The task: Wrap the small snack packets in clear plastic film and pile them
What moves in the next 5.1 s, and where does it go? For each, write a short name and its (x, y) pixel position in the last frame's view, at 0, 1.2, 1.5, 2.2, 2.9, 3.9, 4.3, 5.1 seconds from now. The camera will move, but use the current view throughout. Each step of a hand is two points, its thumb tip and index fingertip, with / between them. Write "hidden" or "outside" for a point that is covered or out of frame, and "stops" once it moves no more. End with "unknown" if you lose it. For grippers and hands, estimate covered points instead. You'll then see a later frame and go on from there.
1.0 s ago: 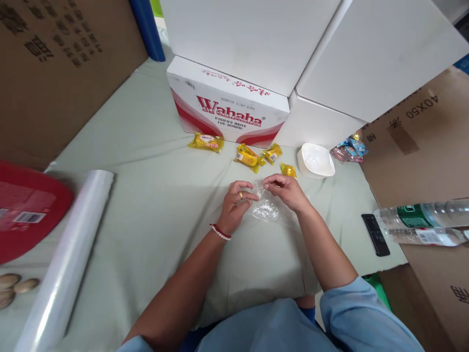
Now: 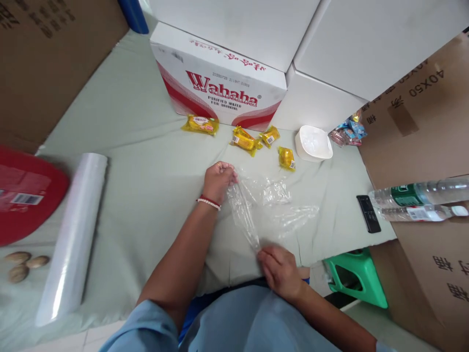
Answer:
clear plastic film sheet: (267, 207) (258, 223) (259, 223) (262, 222) (251, 220) (249, 229) stops
yellow snack packet: (244, 143) (244, 143) (244, 143) (244, 143) (244, 143) (241, 221) (249, 220) (253, 229)
left hand: (234, 169)/(232, 171) (234, 168)/(230, 156) (249, 221)/(251, 204) (229, 210)/(227, 199) (232, 224)/(227, 195) (223, 250)/(227, 197) unknown
right hand: (266, 257)/(259, 253) (289, 221)/(281, 213) (258, 214)/(258, 194) (208, 276)/(201, 253) (248, 190)/(241, 187) (255, 222)/(245, 207) (257, 197)/(256, 202) (250, 182)/(248, 173)

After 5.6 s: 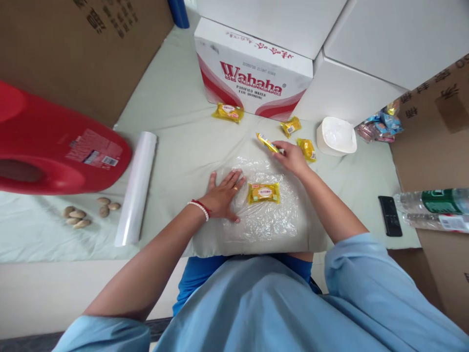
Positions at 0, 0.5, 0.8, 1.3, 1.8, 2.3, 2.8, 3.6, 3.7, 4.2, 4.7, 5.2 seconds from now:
clear plastic film sheet: (262, 203) (262, 203) (262, 203) (262, 203) (262, 203) (262, 203) (262, 203) (262, 203) (262, 203) (259, 206) (257, 187) (246, 182)
yellow snack packet: (264, 193) (264, 193) (264, 193) (264, 193) (270, 207) (271, 213) (262, 211) (271, 200) (271, 201) (272, 202) (263, 200) (260, 198)
slim yellow snack stick packet: (268, 145) (258, 185) (256, 183) (258, 184) (254, 183) (267, 202) (257, 198) (267, 191) (266, 191) (266, 190) (257, 191) (256, 188)
right hand: (273, 154)/(270, 146) (268, 186)/(259, 183) (264, 197)/(257, 185) (290, 228)/(287, 231) (263, 184)/(258, 180) (267, 205)/(260, 197) (268, 204)/(262, 194) (273, 201)/(269, 185) (280, 212)/(275, 203) (278, 223)/(270, 222) (268, 179)/(264, 181) (268, 183)/(264, 186)

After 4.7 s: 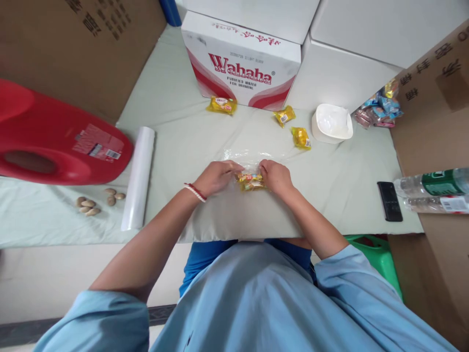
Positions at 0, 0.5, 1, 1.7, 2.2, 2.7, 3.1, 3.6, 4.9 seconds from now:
clear plastic film sheet: (251, 174) (240, 171) (252, 174) (253, 171) (253, 178) (244, 178) (245, 180) (246, 181) (250, 177)
yellow snack packet: (252, 183) (252, 183) (260, 185) (263, 184) (262, 185) (248, 182) (250, 182) stops
slim yellow snack stick packet: (251, 178) (251, 176) (261, 181) (264, 180) (262, 182) (250, 176) (251, 177) (249, 175) (248, 173)
left hand: (238, 171)/(245, 172) (204, 167)/(200, 167) (255, 181)/(263, 176) (254, 181)/(262, 176) (254, 182)/(257, 183) (232, 178)/(234, 174) (230, 169)/(236, 169) (233, 195)/(237, 181) (249, 179)/(245, 173)
right hand: (262, 167)/(259, 170) (262, 171)/(259, 175) (268, 173)/(268, 177) (264, 160)/(265, 153) (262, 170)/(256, 169) (259, 190)/(246, 185) (259, 189)/(248, 189) (255, 191)/(252, 176) (272, 178)/(265, 166)

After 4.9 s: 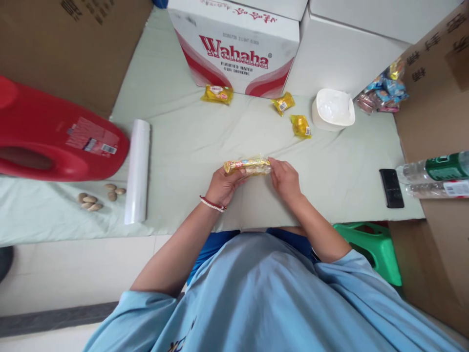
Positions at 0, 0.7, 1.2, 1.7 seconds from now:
clear plastic film sheet: (248, 167) (256, 160) (261, 162) (259, 157)
yellow snack packet: (251, 170) (258, 161) (262, 164) (258, 160)
slim yellow snack stick packet: (247, 163) (253, 158) (257, 162) (253, 155)
left hand: (248, 170)/(244, 164) (259, 167)/(253, 158) (260, 173)/(256, 163) (255, 165)/(250, 157)
right hand: (271, 168)/(264, 156) (263, 163)/(262, 155) (271, 166)/(265, 166) (275, 161)/(282, 140)

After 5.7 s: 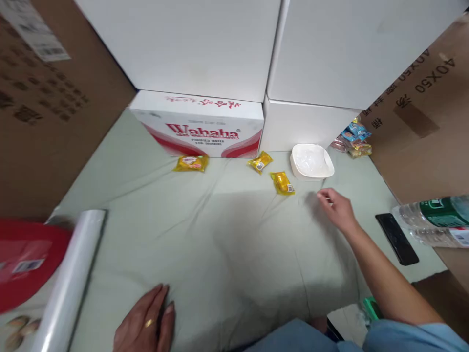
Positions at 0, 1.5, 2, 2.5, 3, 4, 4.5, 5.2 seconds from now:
clear plastic film sheet: hidden hidden hidden (327, 162) (339, 165) (248, 257) (254, 250) (252, 259)
left hand: (167, 313)/(163, 281) (159, 324)/(148, 286) (156, 327)/(148, 287) unknown
right hand: (318, 195)/(314, 194) (303, 225)/(302, 210) (303, 226)/(302, 211) (328, 170)/(331, 162) (343, 166)/(343, 169) (255, 267)/(257, 262) (280, 253)/(285, 251) (255, 267)/(250, 244)

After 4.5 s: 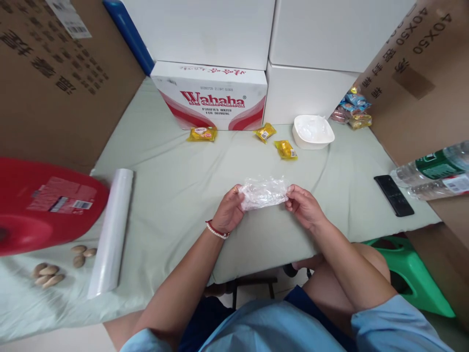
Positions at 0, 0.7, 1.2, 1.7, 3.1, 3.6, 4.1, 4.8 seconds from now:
clear plastic film sheet: (263, 193) (261, 204) (262, 191) (261, 203) (274, 199) (271, 204) (278, 202) (260, 233)
left hand: (243, 191)/(244, 193) (257, 198)/(254, 205) (244, 186)/(244, 192) (249, 190)/(246, 192) (249, 198)/(246, 181) (241, 195)/(244, 189) (239, 197)/(247, 191) (228, 198)/(231, 193)
right hand: (285, 193)/(290, 195) (264, 213)/(259, 193) (282, 203)/(274, 206) (274, 213)/(267, 218) (259, 177)/(254, 172) (256, 190)/(245, 186) (260, 199)/(257, 202) (270, 277)/(263, 272)

